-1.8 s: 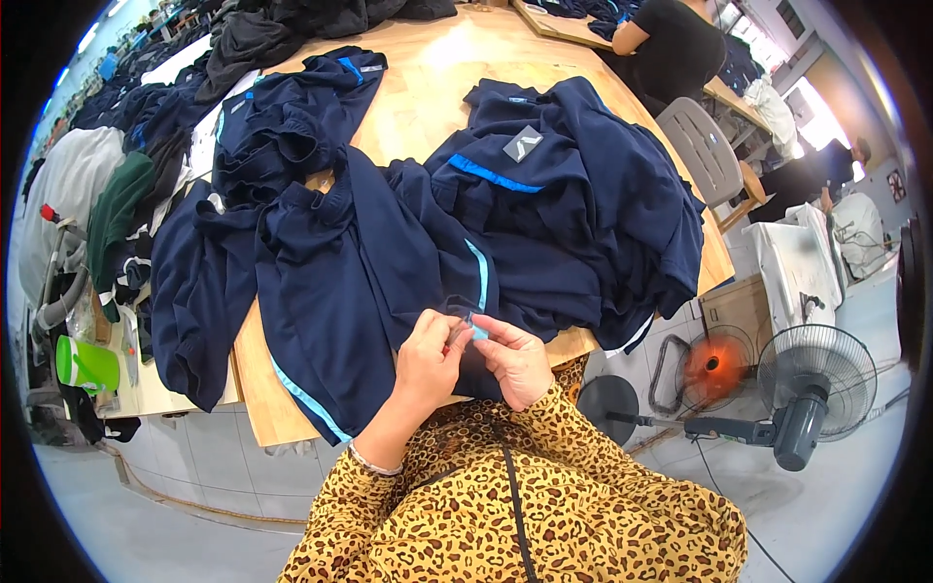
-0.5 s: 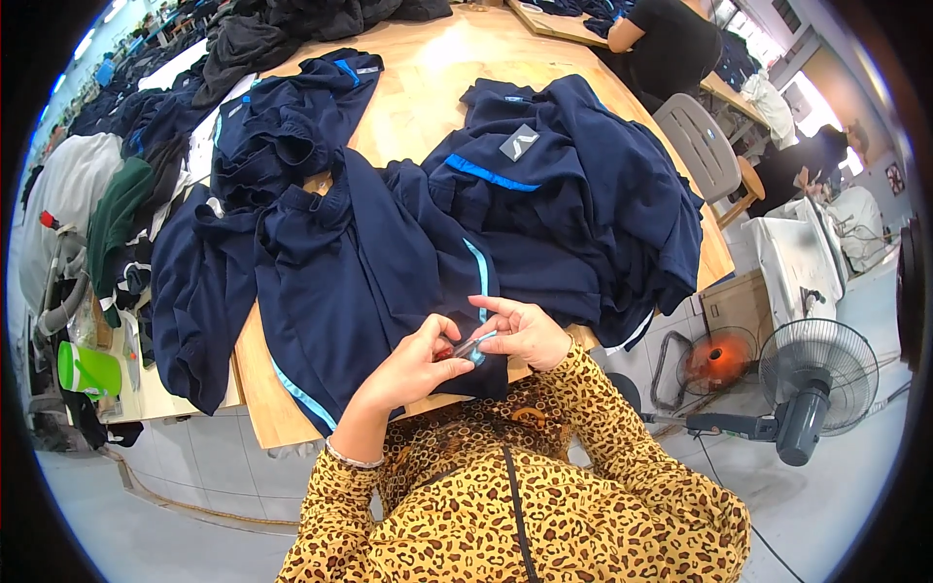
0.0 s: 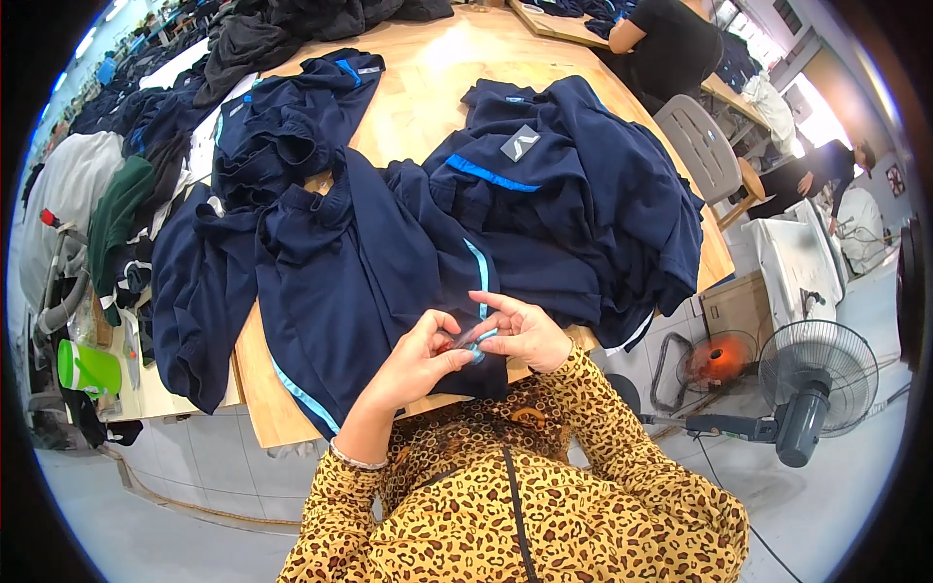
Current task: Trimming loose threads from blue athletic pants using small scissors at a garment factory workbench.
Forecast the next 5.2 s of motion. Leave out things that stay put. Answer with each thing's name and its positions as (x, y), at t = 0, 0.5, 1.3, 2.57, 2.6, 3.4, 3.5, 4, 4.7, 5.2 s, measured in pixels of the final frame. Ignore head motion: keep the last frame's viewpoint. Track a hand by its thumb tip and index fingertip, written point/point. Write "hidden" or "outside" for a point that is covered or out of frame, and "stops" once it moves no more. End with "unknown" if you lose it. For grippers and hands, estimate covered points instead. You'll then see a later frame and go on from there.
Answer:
small thread snips: (465, 338) (430, 337) (424, 348) (400, 360) (404, 360) (443, 348) (445, 338) (447, 341) (448, 350) (456, 355)
left hand: (468, 352)/(456, 331) (465, 338)/(451, 311) (447, 348)/(439, 327) (404, 344)/(408, 339) (409, 343)/(414, 340) (475, 338)/(471, 331) (473, 334)/(473, 333) (474, 339)/(473, 338) (474, 350)/(471, 352) (476, 341)/(474, 334)
right hand: (486, 345)/(473, 292) (498, 335)/(507, 267) (513, 337)/(517, 305) (494, 333)/(465, 338) (502, 328)/(474, 332) (501, 338)/(503, 324) (502, 336)/(506, 316) (504, 333)/(521, 311) (503, 334)/(502, 309) (492, 339)/(492, 312)

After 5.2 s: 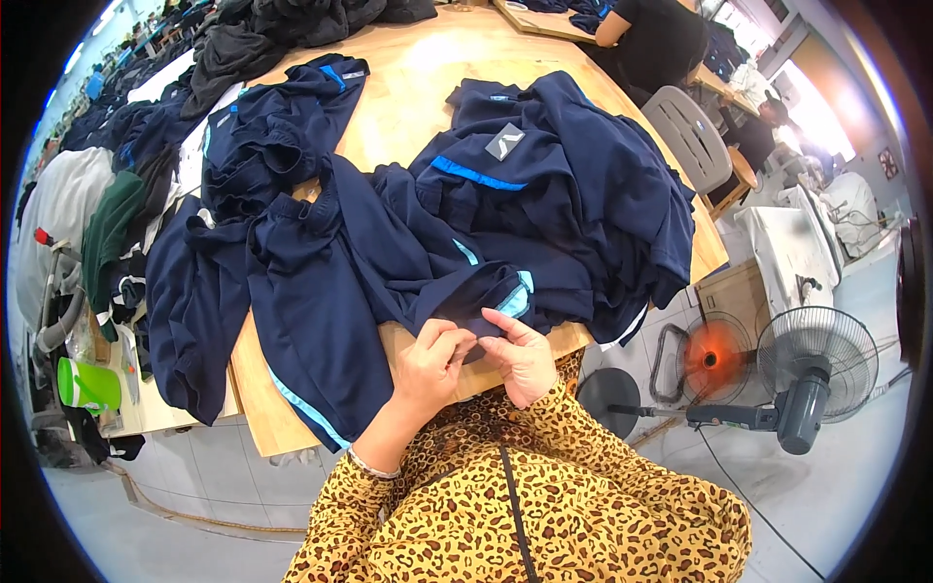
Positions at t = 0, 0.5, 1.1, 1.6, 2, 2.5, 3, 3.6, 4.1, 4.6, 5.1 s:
small thread snips: (450, 356) (424, 335) (459, 351) (461, 336) (462, 342) stops
left hand: (470, 341)/(468, 335) (455, 334)/(454, 340) (479, 341)/(476, 336) (468, 353)/(458, 317) (464, 357)/(452, 332) (468, 358)/(456, 333) (470, 348)/(464, 332) (476, 336)/(470, 335) (470, 357)/(453, 335) stops
right hand: (486, 339)/(485, 312) (483, 339)/(484, 310) (479, 347)/(476, 334) (497, 322)/(492, 322) (493, 326)/(489, 327) (489, 329)/(488, 326) (492, 330)/(494, 309) (480, 340)/(478, 331) (494, 326)/(489, 329) stops

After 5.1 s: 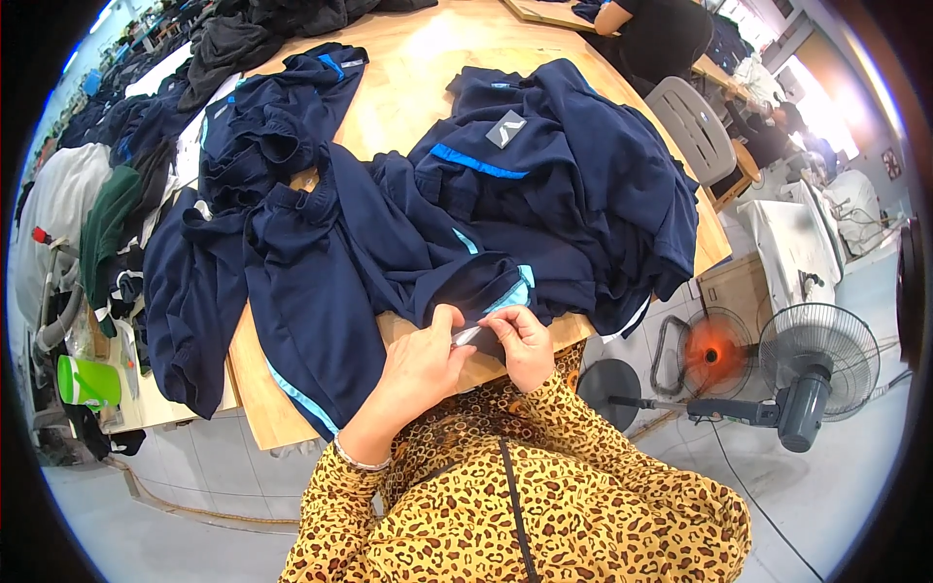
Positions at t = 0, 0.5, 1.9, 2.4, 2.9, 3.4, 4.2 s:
small thread snips: (465, 335) (439, 329) (428, 330) (436, 334) (448, 324) (463, 336) (460, 341)
left hand: (469, 347)/(455, 322) (467, 332)/(454, 310) (461, 321)/(461, 323) (464, 326)/(465, 331) (461, 336)/(451, 321) (470, 351)/(453, 325) (466, 355)/(452, 329)
right hand: (493, 318)/(490, 320) (499, 321)/(504, 303) unknown

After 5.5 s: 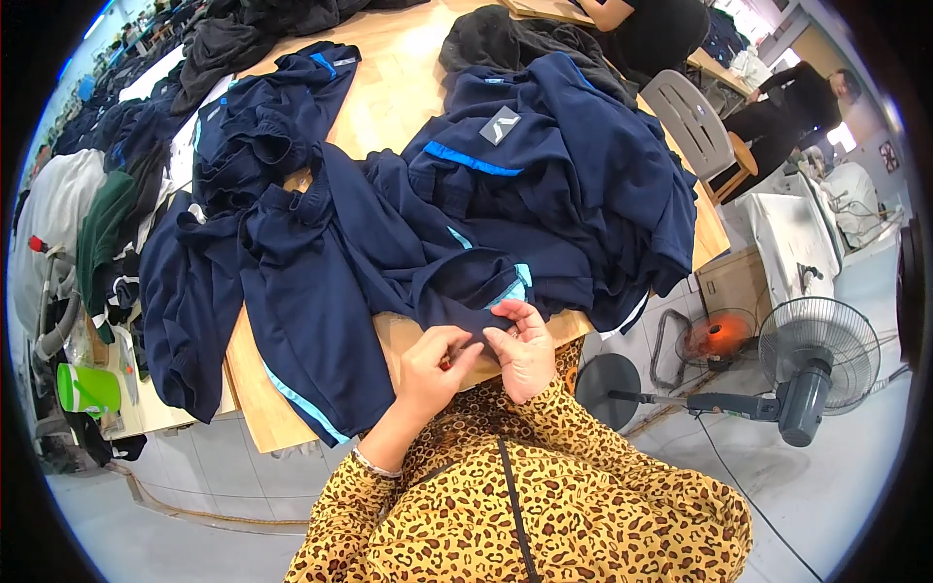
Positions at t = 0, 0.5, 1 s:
small thread snips: (448, 359) (443, 339) (441, 337)

